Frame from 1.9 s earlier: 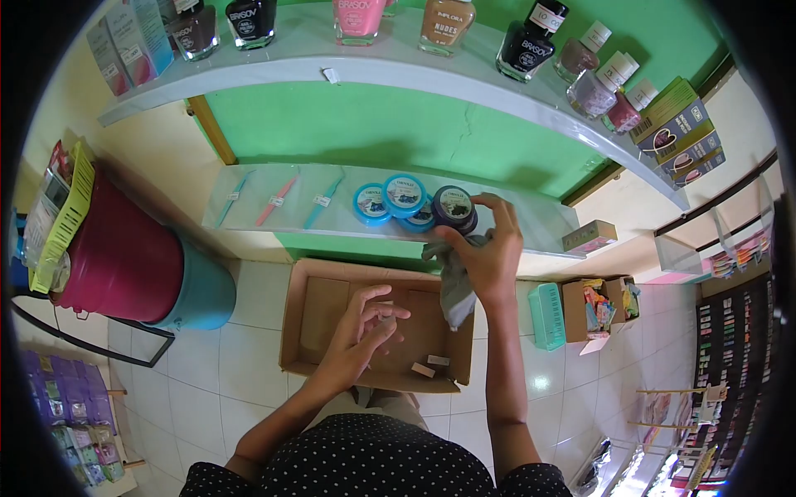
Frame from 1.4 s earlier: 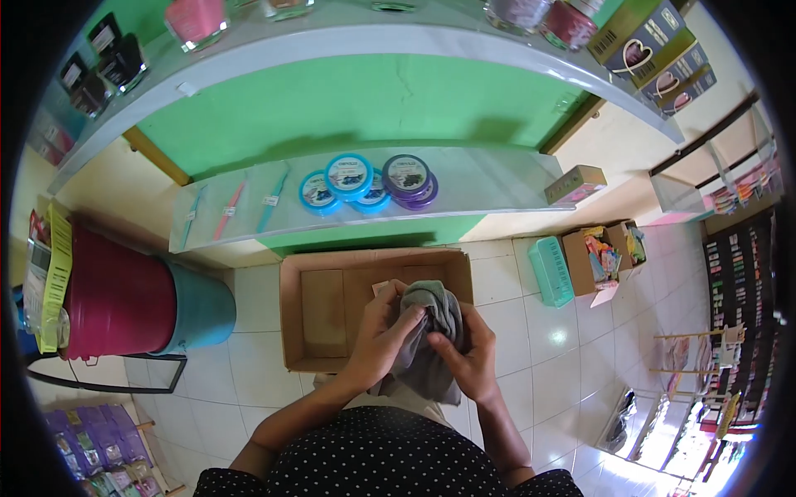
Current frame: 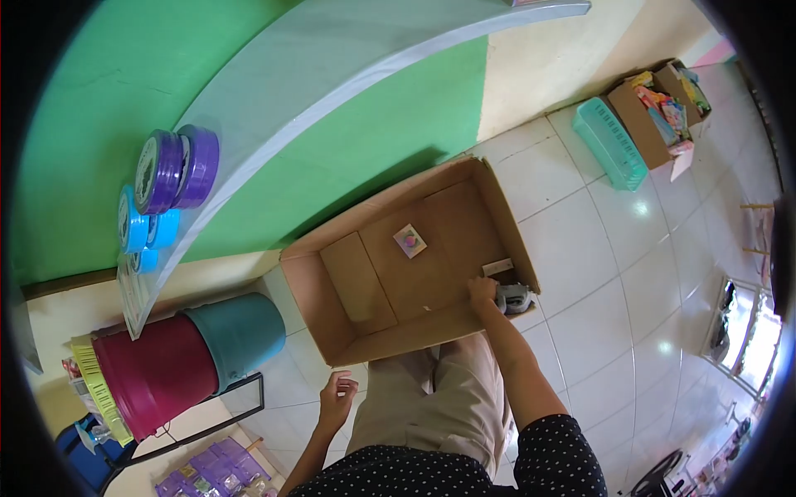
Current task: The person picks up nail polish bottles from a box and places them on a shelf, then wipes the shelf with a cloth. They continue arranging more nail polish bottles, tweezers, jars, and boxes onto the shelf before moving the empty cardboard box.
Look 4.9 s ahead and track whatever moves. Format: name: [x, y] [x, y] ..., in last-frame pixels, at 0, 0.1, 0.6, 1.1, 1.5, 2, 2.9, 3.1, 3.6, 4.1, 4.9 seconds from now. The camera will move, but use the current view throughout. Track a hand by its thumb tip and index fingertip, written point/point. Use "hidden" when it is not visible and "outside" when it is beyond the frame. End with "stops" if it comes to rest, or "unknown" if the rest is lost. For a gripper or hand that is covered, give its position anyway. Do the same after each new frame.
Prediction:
grey cloth: [514, 298] [515, 295] [447, 363] [338, 386] [325, 400] [648, 79] [605, 76] [601, 74] [599, 71] [608, 72] [599, 70]
holographic nail polish box: hidden hidden [401, 325] [278, 369] [292, 363] outside outside [308, 0] [252, 8] [252, 36] [280, 20]
left hand: [355, 386]/[350, 374] [359, 387]/[355, 375] [400, 339]/[403, 314] [288, 439]/[192, 320] [313, 401]/[291, 332] outside [340, 11]/outside [338, 17]/outside [239, 24]/outside [220, 59]/outside [243, 42]/outside
right hand: [474, 291]/[477, 289] [474, 289]/[476, 288] [405, 335]/[401, 320] [317, 352]/[302, 321] [311, 393]/[301, 368] outside [519, 1]/outside [519, 3]/outside outside outside [520, 5]/outside

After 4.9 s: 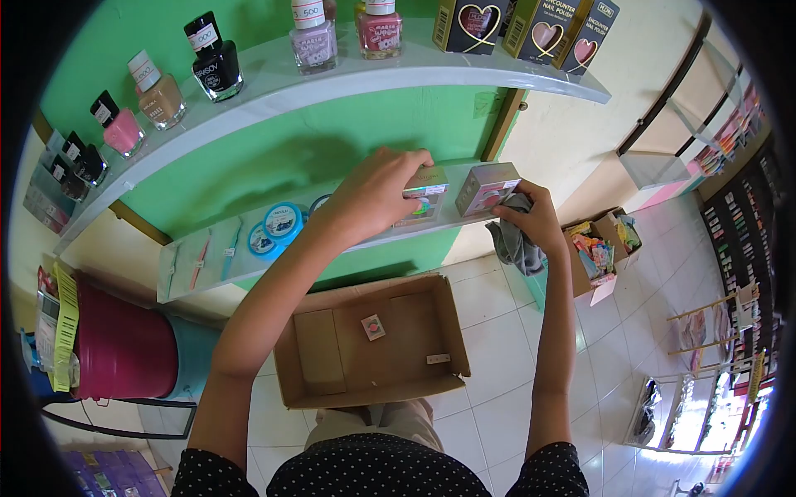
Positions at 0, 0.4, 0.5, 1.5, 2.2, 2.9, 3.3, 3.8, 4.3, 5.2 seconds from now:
grey cloth: [516, 240] [517, 241] [521, 245] [460, 377] [445, 382] [373, 357] [418, 387] [438, 392] [448, 390] [460, 380]
holographic nail polish box: [438, 359] [438, 359] [438, 359] hidden [414, 363] [345, 344] [324, 164] [453, 144] [453, 155] [387, 172]
left hand: [422, 208]/[428, 167] [422, 212]/[425, 164] [421, 214]/[422, 151] [299, 429]/[299, 415] [366, 374]/[356, 359] [348, 361]/[336, 333] [316, 190]/[311, 148] [442, 154]/[445, 122] [450, 160]/[450, 136] [368, 210]/[332, 162]
right hand: [494, 210]/[503, 200] [497, 211]/[503, 191] [510, 216]/[514, 184] [427, 363]/[429, 357] [417, 365]/[411, 355] [370, 353]/[376, 348] [425, 363]/[429, 358] [445, 369]/[449, 367] [456, 368]/[460, 366] [470, 355]/[476, 348]

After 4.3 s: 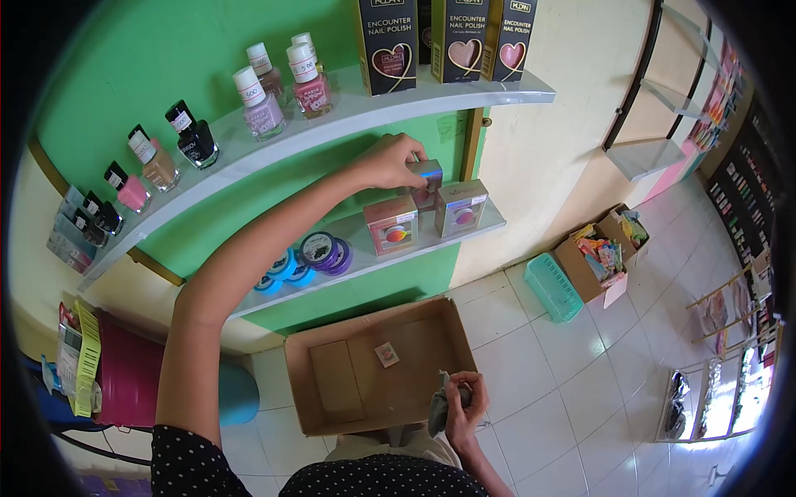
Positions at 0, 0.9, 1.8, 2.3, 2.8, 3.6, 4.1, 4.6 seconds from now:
grey cloth: [444, 405] [452, 393] [444, 392] [460, 403] [462, 402] [460, 400] [445, 396] [412, 377]
holographic nail polish box: [424, 181] [355, 206] [387, 161] [453, 169] [452, 169] [454, 170] [449, 175] [449, 175]
left hand: [422, 187]/[421, 164] [338, 243]/[303, 206] [374, 180]/[358, 154] [441, 179]/[431, 155] [441, 182]/[428, 161] [438, 177]/[425, 156] [348, 380]/[351, 373] [258, 483]/[262, 483]
right hand: [450, 383]/[455, 381] [459, 369]/[466, 362] [430, 375]/[443, 352] [453, 380]/[460, 368] [459, 378]/[462, 368] [457, 376]/[463, 367] [436, 370]/[441, 364] [381, 364]/[395, 354]

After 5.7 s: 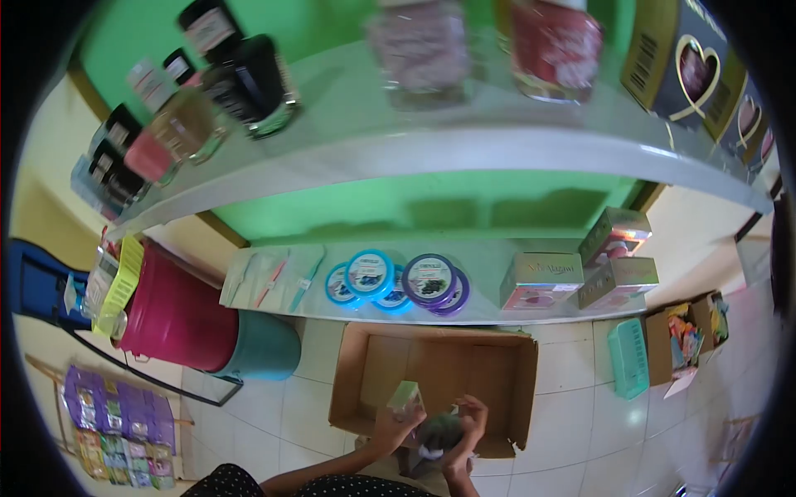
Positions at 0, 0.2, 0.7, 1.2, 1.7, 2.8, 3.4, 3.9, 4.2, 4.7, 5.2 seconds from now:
grey cloth: [439, 434] [435, 429] [415, 469] [437, 484] [452, 487] [443, 476] [486, 493] outside outside outside outside
holographic nail polish box: [404, 400] [421, 412] [343, 385] [512, 182] [546, 216] [549, 227] stops
left hand: [424, 417]/[420, 417] [427, 427]/[431, 417] [368, 400]/[345, 349] [504, 203]/[487, 160] [543, 231]/[533, 197] [374, 353]/[364, 323] [361, 422]/[359, 424] [371, 427]/[373, 429] [371, 430]/[370, 428] [379, 426]/[383, 426] [393, 429]/[394, 428]
right hand: [453, 420]/[450, 402] [448, 432]/[452, 409] [439, 457]/[435, 440] [461, 473]/[450, 462] [475, 474]/[461, 468] [462, 455]/[456, 453] [473, 475]/[480, 475] [475, 485]/[482, 486] [477, 482]/[485, 482] [476, 484]/[483, 484] outside

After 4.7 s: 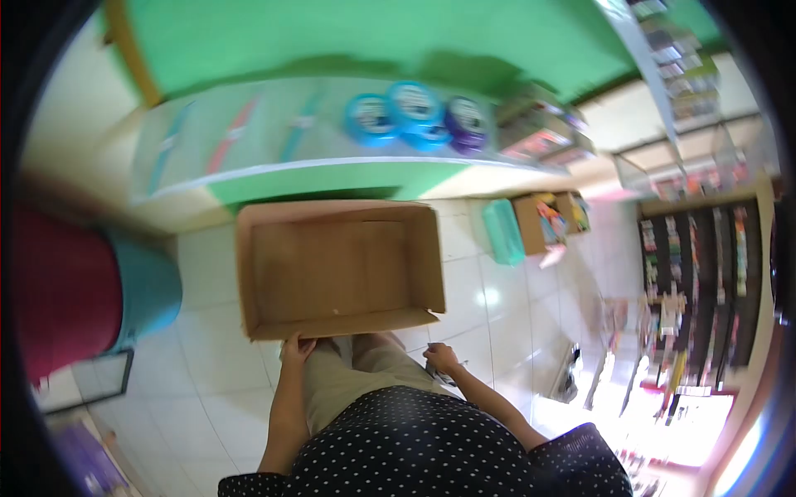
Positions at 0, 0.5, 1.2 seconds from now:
grey cloth: [435, 369] [446, 391] [449, 376]
right hand: [424, 354]/[426, 354] [436, 372]/[439, 372] [436, 352]/[441, 355]

